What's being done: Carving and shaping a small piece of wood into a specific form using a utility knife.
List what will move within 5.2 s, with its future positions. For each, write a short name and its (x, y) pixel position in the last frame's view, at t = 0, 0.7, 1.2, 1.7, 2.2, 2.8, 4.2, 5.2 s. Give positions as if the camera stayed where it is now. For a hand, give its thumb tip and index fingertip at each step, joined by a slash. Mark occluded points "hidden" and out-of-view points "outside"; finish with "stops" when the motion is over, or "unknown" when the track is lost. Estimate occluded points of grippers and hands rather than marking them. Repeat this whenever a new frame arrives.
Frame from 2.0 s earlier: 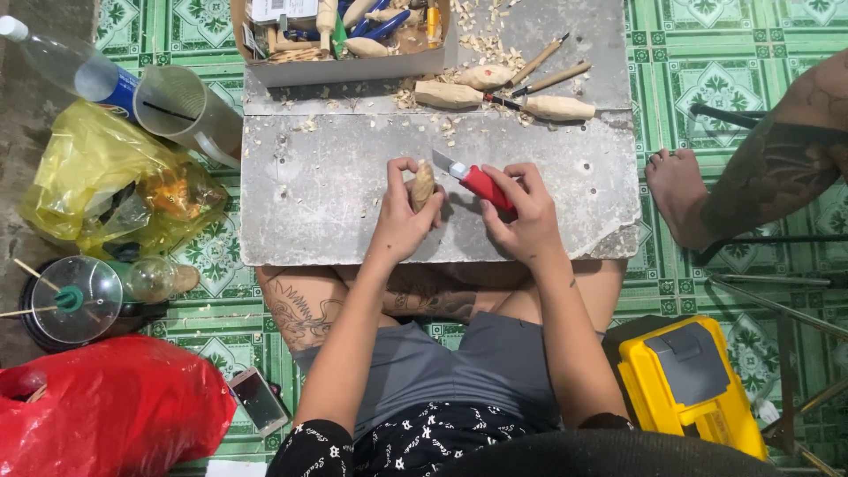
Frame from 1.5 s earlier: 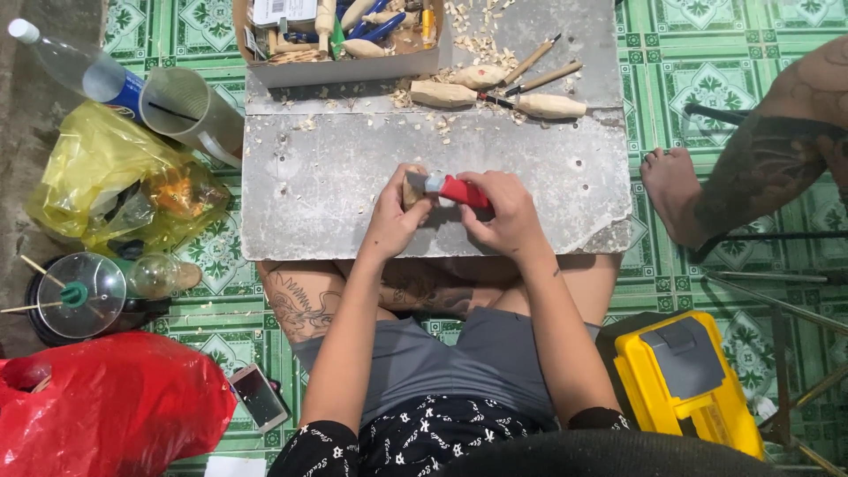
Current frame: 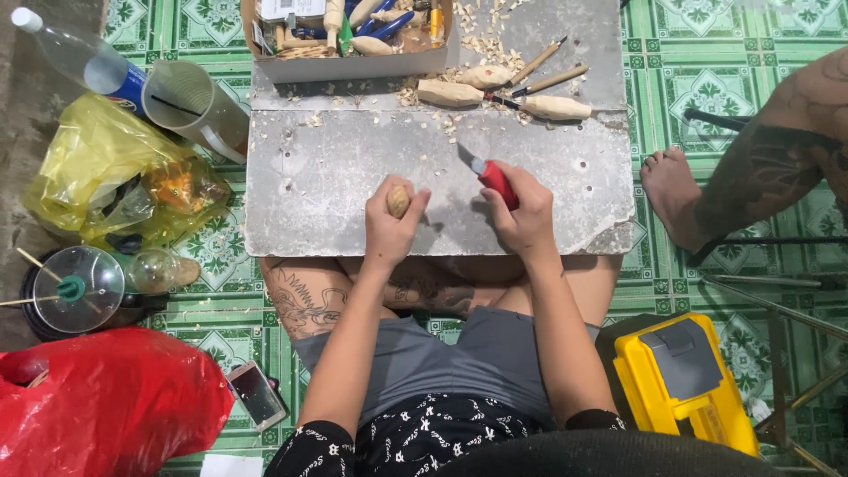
small pale wooden carving piece: (399, 201) (393, 202) (280, 198) (409, 190) (416, 188) (416, 190) (417, 205) (408, 202)
red-handled utility knife: (492, 178) (476, 184) (470, 184) (473, 184) (464, 194) (468, 190) (460, 205) (454, 199)
left hand: (432, 195)/(415, 207) (410, 204)/(411, 185) (292, 189)/(295, 181) (429, 192)/(427, 172) (439, 197)/(441, 181) (434, 192)/(432, 185) (452, 214)/(431, 211) (453, 208)/(421, 213)
right hand: (478, 190)/(486, 166) (467, 195)/(475, 173) (463, 196)/(470, 175) (465, 197)/(472, 175) (461, 205)/(464, 180) (463, 203)/(464, 175) (454, 214)/(454, 192) (451, 209)/(453, 185)

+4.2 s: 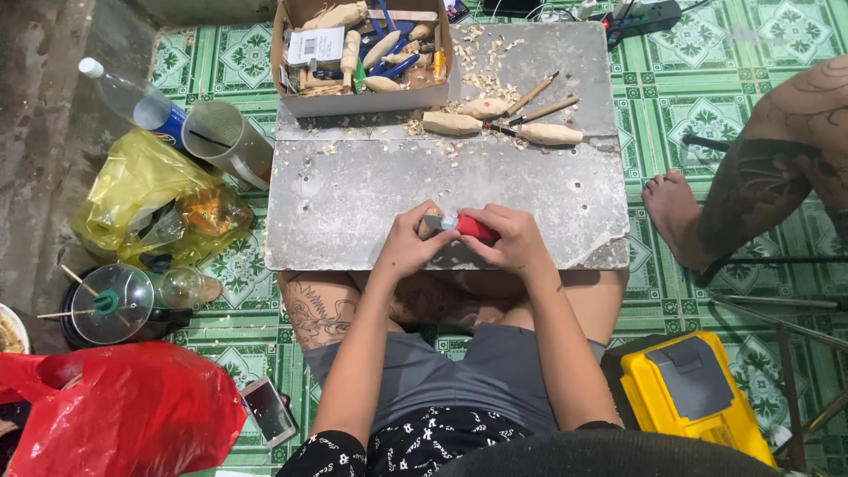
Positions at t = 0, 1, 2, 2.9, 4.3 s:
small pale wooden carving piece: (427, 227) (418, 225) (403, 215) (412, 211) (424, 227)
left hand: (459, 235)/(440, 232) (460, 230)/(430, 234) (433, 204)/(416, 224) (426, 205)/(417, 189) (458, 234)/(434, 233)

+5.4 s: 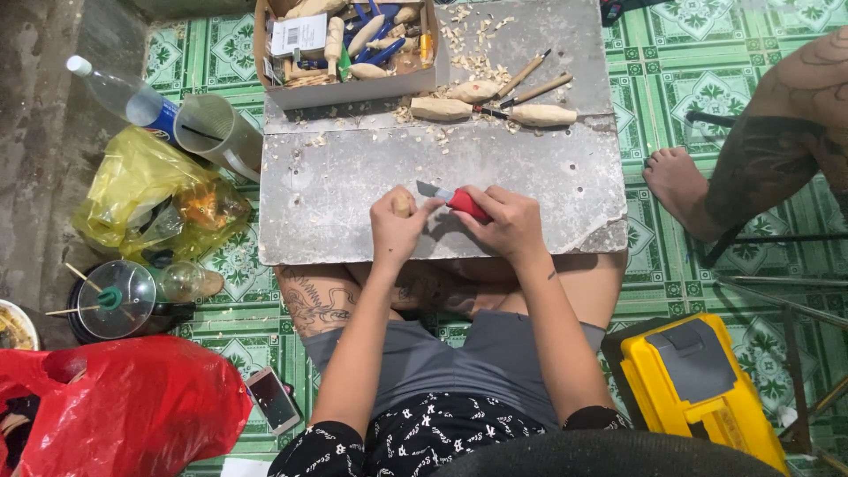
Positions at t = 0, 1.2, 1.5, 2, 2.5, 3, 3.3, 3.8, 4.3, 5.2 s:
small pale wooden carving piece: (401, 205) (417, 211) (415, 213) (408, 206) (414, 206) (417, 213) (421, 213) (409, 210) (412, 204) (421, 199)
left hand: (447, 202)/(416, 215) (451, 220)/(430, 220) (456, 222)/(425, 225) (450, 210)/(421, 215) (433, 206)/(433, 210) (448, 220)/(433, 210) (453, 219)/(434, 217) (449, 203)/(422, 221) (451, 207)/(427, 211) (452, 203)/(435, 193)

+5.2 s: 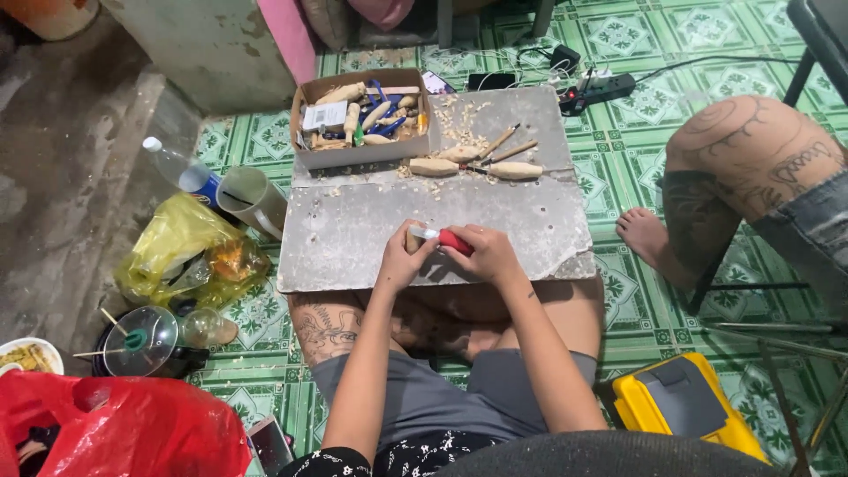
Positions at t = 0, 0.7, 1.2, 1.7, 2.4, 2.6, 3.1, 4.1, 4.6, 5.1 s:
left hand: (440, 242)/(426, 235) (418, 228)/(418, 233) (425, 230)/(423, 236) (441, 243)/(425, 240) (446, 248)/(418, 255) (447, 244)/(417, 251) (447, 237)/(418, 245) (443, 239)/(426, 240) (444, 241)/(425, 245) (429, 228)/(418, 240)
right hand: (445, 249)/(447, 231) (445, 236)/(469, 188) (445, 239)/(449, 223) (443, 248)/(443, 229) (442, 248)/(445, 231) (444, 245)/(447, 228) (445, 242)/(450, 225) (443, 244)/(447, 227) (445, 243)/(448, 226) (445, 238)/(451, 221)

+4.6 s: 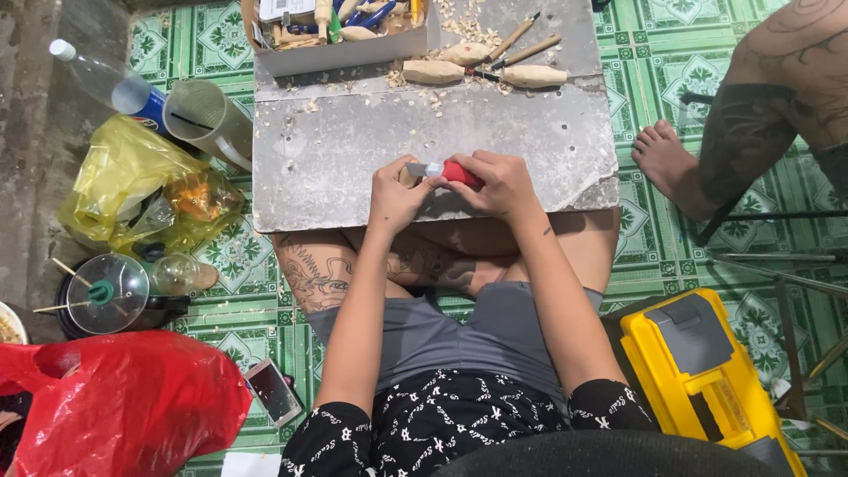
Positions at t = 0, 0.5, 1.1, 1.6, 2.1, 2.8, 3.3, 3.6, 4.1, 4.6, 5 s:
left hand: (447, 177)/(424, 182) (430, 162)/(417, 177) (411, 159)/(405, 145) (413, 159)/(405, 147) (447, 181)/(428, 182) (443, 173)/(414, 190) (449, 179)/(423, 183) (447, 182)/(426, 186) (447, 182)/(416, 197) (428, 165)/(415, 184) (398, 150)/(408, 154)

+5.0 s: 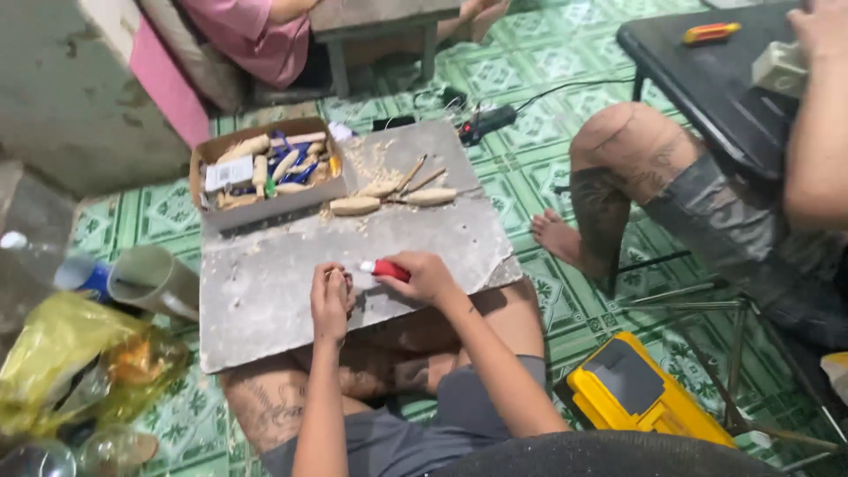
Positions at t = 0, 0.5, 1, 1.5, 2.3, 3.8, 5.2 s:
left hand: (334, 269)/(344, 271) (340, 269)/(344, 264) (344, 271)/(348, 264) (341, 269)/(355, 265) (370, 275)/(357, 267) (384, 279)/(357, 292) (387, 288)/(360, 299)

